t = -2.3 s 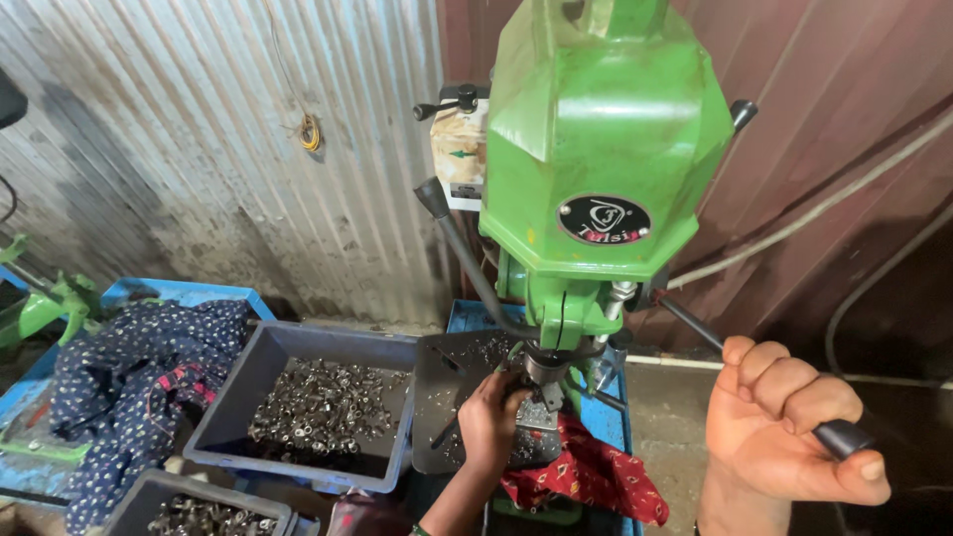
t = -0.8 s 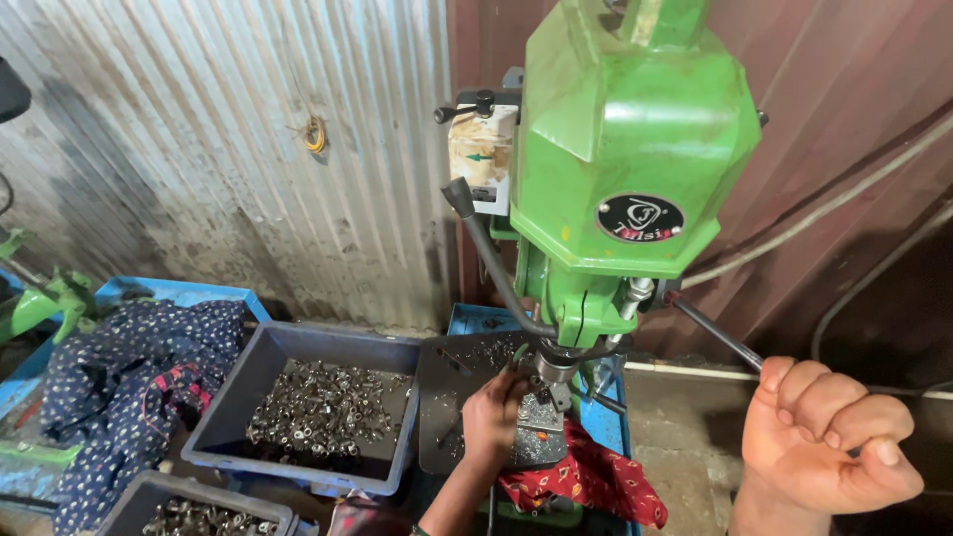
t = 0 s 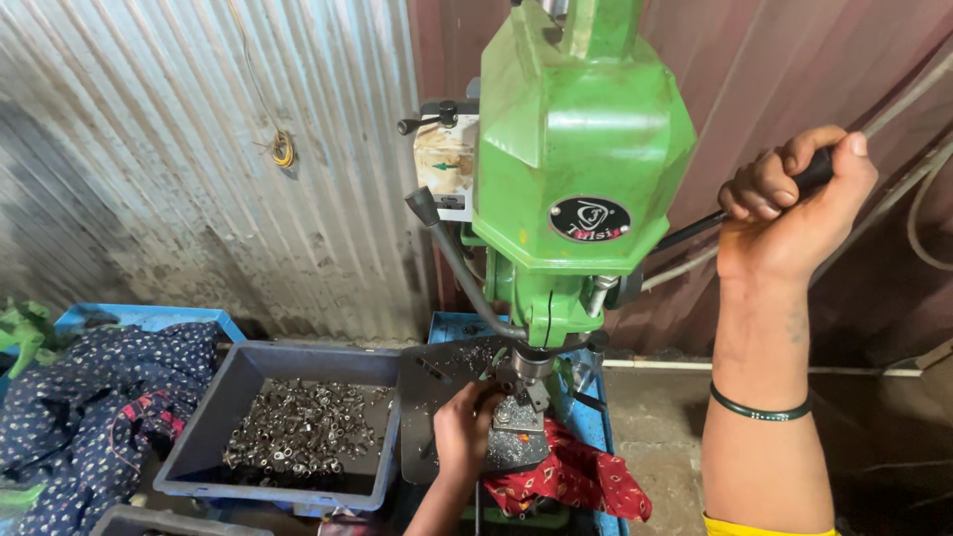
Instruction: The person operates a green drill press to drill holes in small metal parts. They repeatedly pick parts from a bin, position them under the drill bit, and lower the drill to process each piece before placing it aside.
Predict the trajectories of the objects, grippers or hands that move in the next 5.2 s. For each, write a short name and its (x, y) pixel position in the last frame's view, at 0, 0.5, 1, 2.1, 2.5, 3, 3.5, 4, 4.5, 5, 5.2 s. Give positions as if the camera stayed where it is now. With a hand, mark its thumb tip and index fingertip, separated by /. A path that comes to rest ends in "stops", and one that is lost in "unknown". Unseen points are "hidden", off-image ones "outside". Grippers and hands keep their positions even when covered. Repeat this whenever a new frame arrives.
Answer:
drill press feed lever with black grip: (737, 211) (737, 211) (735, 334) (750, 239) (753, 240) (748, 240) (738, 266) (719, 353) (742, 227) (742, 228) (743, 239)
small metal part: hidden hidden hidden hidden hidden (488, 390) (508, 393) (510, 389) (506, 380) (509, 399) (511, 394)
left hand: (501, 392)/(495, 381) (511, 392)/(503, 383) (509, 388)/(494, 365) (427, 375)/(411, 356) (500, 406)/(488, 392) (503, 390)/(487, 362) (521, 393)/(508, 374) (511, 394)/(503, 380) (503, 377)/(498, 381) (510, 397)/(501, 384) (512, 393)/(506, 380)
right hand: (862, 151)/(797, 191) (865, 148)/(799, 191) (863, 380)/(798, 385) (887, 202)/(824, 247) (885, 202)/(825, 249) (885, 204)/(813, 248) (874, 261)/(807, 295) (828, 418)/(779, 422) (881, 183)/(809, 233) (884, 185)/(806, 229) (887, 218)/(809, 254)

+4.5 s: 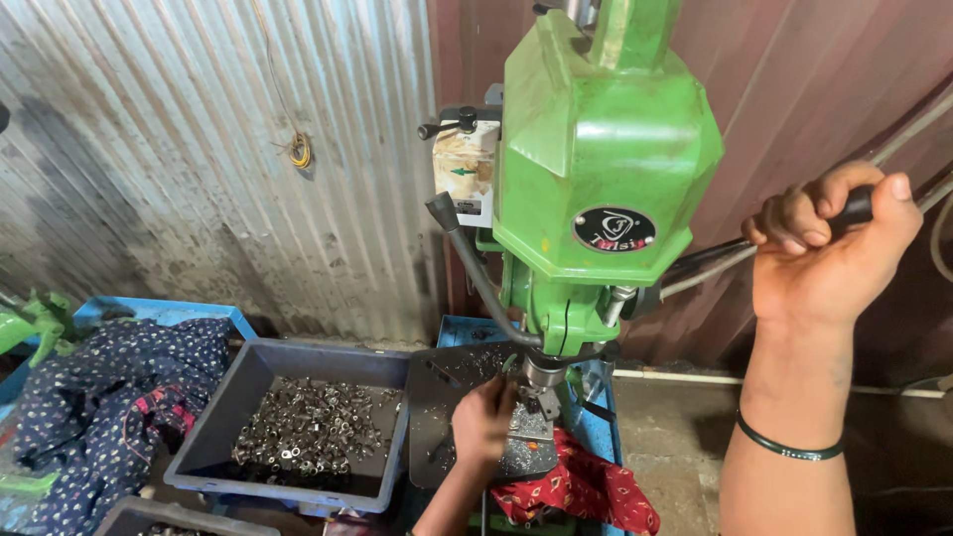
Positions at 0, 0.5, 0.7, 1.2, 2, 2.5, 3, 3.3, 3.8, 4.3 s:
drill press feed lever with black grip: (762, 240) (763, 241) (764, 252) (745, 365) (761, 206) (759, 212) (771, 225) (767, 230) stops
small metal part: (515, 387) (518, 406) (520, 401) (518, 390) (484, 421) (469, 402) hidden hidden hidden hidden
small metal part: hidden hidden hidden hidden hidden hidden hidden hidden (478, 380) (512, 402)
left hand: (513, 383)/(508, 388) (519, 404)/(511, 391) (522, 400)/(515, 387) (520, 391)/(514, 369) (492, 429)/(490, 410) (473, 408)/(468, 382) (458, 383)/(459, 372) (478, 370)/(465, 350) (496, 369)/(481, 354) (527, 395)/(510, 382)
right hand: (909, 200)/(832, 248) (913, 202)/(830, 245) (916, 235)/(831, 270) (874, 442)/(813, 433) (910, 153)/(832, 188) (902, 164)/(823, 204) (874, 178)/(838, 216) (854, 180)/(837, 221) (903, 193)/(835, 234) (915, 204)/(830, 241)

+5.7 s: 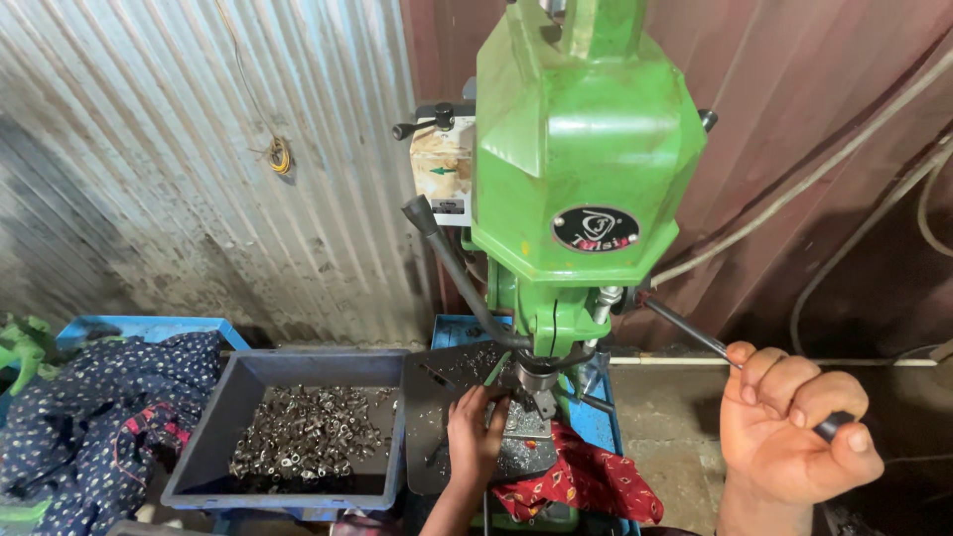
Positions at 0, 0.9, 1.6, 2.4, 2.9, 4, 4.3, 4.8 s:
drill press feed lever with black grip: (737, 363) (746, 205) (737, 344) (756, 324) (768, 242) (770, 249) (765, 250) (749, 346)
left hand: (508, 399)/(502, 394) (509, 403)/(501, 395) (514, 395)/(502, 380) (511, 399)/(503, 378) (452, 431)/(435, 407) (514, 406)/(504, 388) (518, 408)/(507, 398) (516, 405)/(505, 396)
right hand: (859, 430)/(794, 426) (881, 143)/(804, 196) (885, 410)/(807, 402) (915, 370)/(828, 376) (887, 205)/(822, 247) (919, 228)/(848, 248) (918, 234)/(837, 272) (893, 408)/(827, 402)

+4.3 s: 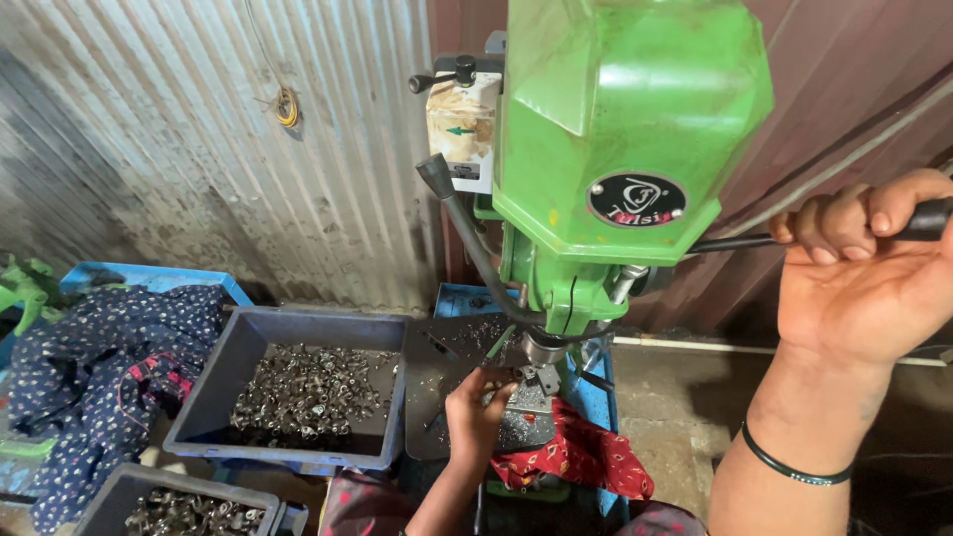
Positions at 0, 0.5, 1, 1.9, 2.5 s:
drill press feed lever with black grip: (797, 237) (767, 335) (764, 358) (785, 201) (788, 211)
right hand: outside/(871, 265) (914, 409)/(842, 397) (893, 450)/(828, 427) outside/(859, 196) outside/(853, 223)

